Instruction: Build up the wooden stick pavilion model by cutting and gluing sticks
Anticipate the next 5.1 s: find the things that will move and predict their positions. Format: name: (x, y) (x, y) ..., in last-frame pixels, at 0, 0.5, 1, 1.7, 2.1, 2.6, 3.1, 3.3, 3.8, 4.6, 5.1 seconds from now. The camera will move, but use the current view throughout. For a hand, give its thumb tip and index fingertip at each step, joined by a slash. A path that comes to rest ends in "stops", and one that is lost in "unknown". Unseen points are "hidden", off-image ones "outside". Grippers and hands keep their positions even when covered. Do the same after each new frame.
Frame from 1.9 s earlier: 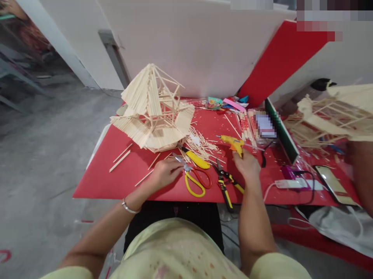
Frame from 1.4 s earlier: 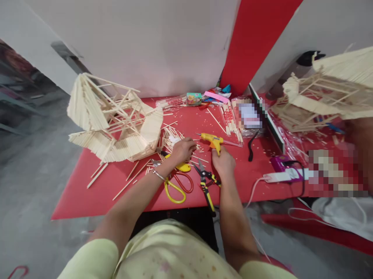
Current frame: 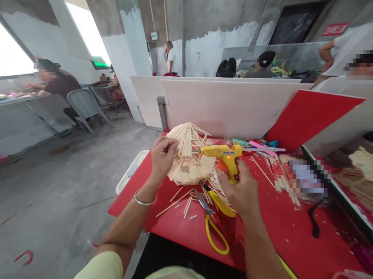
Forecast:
yellow hot glue gun: (225, 154) (208, 140) (199, 142) (200, 145) (209, 149) (212, 150) (212, 149) (210, 147) (203, 145) stops
left hand: (176, 143)/(178, 144) (177, 144)/(179, 144) (178, 144)/(180, 143) (179, 144)/(180, 143) (178, 147)/(182, 145) (176, 152)/(184, 145) (174, 153)/(183, 146) stops
right hand: (218, 170)/(230, 159) (208, 153)/(217, 142) (208, 154)/(210, 140) (207, 157)/(212, 146) (212, 160)/(221, 150) (215, 161)/(223, 156) (216, 160)/(223, 152) (214, 159)/(220, 150) (208, 157)/(215, 146) (208, 159)/(213, 144) (207, 158)/(212, 144)

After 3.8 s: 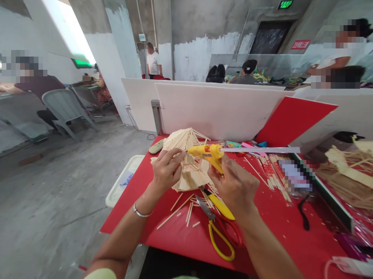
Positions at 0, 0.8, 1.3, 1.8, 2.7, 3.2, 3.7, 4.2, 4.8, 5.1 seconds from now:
yellow hot glue gun: (209, 153) (207, 152) (207, 152) (207, 153) (293, 196) (285, 195) (286, 189) (260, 183) (210, 149) (206, 147)
short wooden stick: hidden hidden hidden hidden hidden hidden (250, 193) (229, 205) (176, 153) (180, 150)
left hand: (177, 162)/(187, 155) (176, 164)/(184, 157) (177, 164)/(186, 156) (177, 164)/(185, 156) (240, 192)/(241, 194) (249, 195)/(248, 197) (250, 193)/(247, 192) (228, 205)/(225, 207) (173, 154)/(173, 155) (177, 149)/(178, 151)
right hand: (215, 165)/(221, 154) (215, 166)/(220, 152) (214, 166)/(220, 152) (215, 166)/(218, 152) (292, 204)/(293, 202) (288, 203)/(285, 200) (287, 202)/(286, 202) (258, 200)/(261, 201) (206, 160)/(216, 149) (212, 158)/(215, 147)

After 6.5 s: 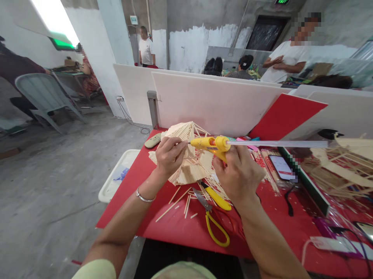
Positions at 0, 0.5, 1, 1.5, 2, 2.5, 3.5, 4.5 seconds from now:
left hand: (184, 147)/(188, 144) (184, 155)/(188, 143) (178, 155)/(186, 142) (175, 154)/(184, 145) (182, 157)/(187, 145) (184, 157)/(188, 146) (184, 156)/(187, 146) (187, 142)/(188, 145)
right hand: (222, 154)/(225, 145) (220, 156)/(224, 147) (218, 155)/(220, 148) (218, 155)/(220, 148) (218, 155)/(221, 146) (218, 155)/(221, 144) (218, 156)/(223, 152) (226, 159)/(229, 153)

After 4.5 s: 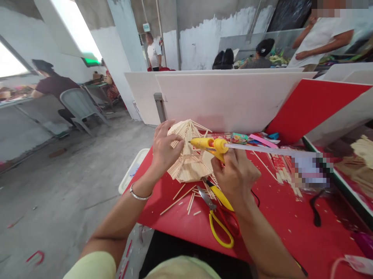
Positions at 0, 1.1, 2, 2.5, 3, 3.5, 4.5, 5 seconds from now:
yellow hot glue gun: (212, 145) (205, 143) (209, 142) (207, 143) (206, 144) (203, 144) (211, 148) (209, 147)
left hand: (182, 140)/(183, 142) (179, 144)/(181, 144) (181, 148)/(184, 144) (181, 147)/(183, 143) (181, 149)/(184, 143) (181, 149)/(184, 144) (178, 141)/(178, 142) (179, 140)/(179, 142)
right hand: (219, 156)/(223, 150) (213, 152)/(216, 143) (214, 152)/(215, 146) (213, 154)/(216, 146) (212, 154)/(215, 144) (210, 153)/(214, 144) (216, 159)/(221, 150) (215, 157)/(221, 150)

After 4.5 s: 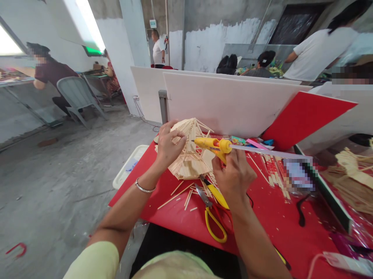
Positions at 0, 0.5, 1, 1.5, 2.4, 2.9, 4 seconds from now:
yellow hot glue gun: (216, 146) (215, 145) (210, 141) (208, 142) (206, 145) (219, 151) (256, 198)
left hand: (184, 137)/(184, 138) (185, 137)/(185, 138) (186, 137)/(185, 139) (185, 137)/(185, 139) (185, 137)/(185, 138) (180, 141)/(182, 139) (212, 212)/(200, 221)
right hand: (220, 156)/(225, 148) (219, 155)/(225, 148) (215, 151)/(220, 142) (215, 151)/(219, 143) (213, 153)/(215, 139) (221, 161)/(225, 157) (247, 206)/(253, 208)

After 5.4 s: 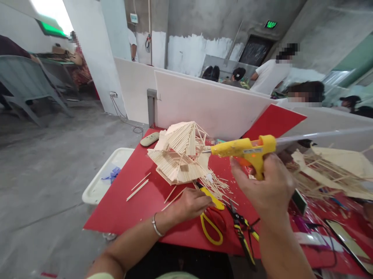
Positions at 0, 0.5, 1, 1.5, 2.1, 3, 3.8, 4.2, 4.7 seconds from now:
yellow hot glue gun: (248, 150) (213, 132) (208, 133) stops
left hand: (211, 204)/(210, 203) (191, 194)/(194, 193) (181, 185)/(183, 181) (180, 184)/(183, 178) stops
right hand: (235, 163)/(252, 161) (215, 144)/(224, 132) (216, 142)/(219, 135) (215, 141)/(217, 134) stops

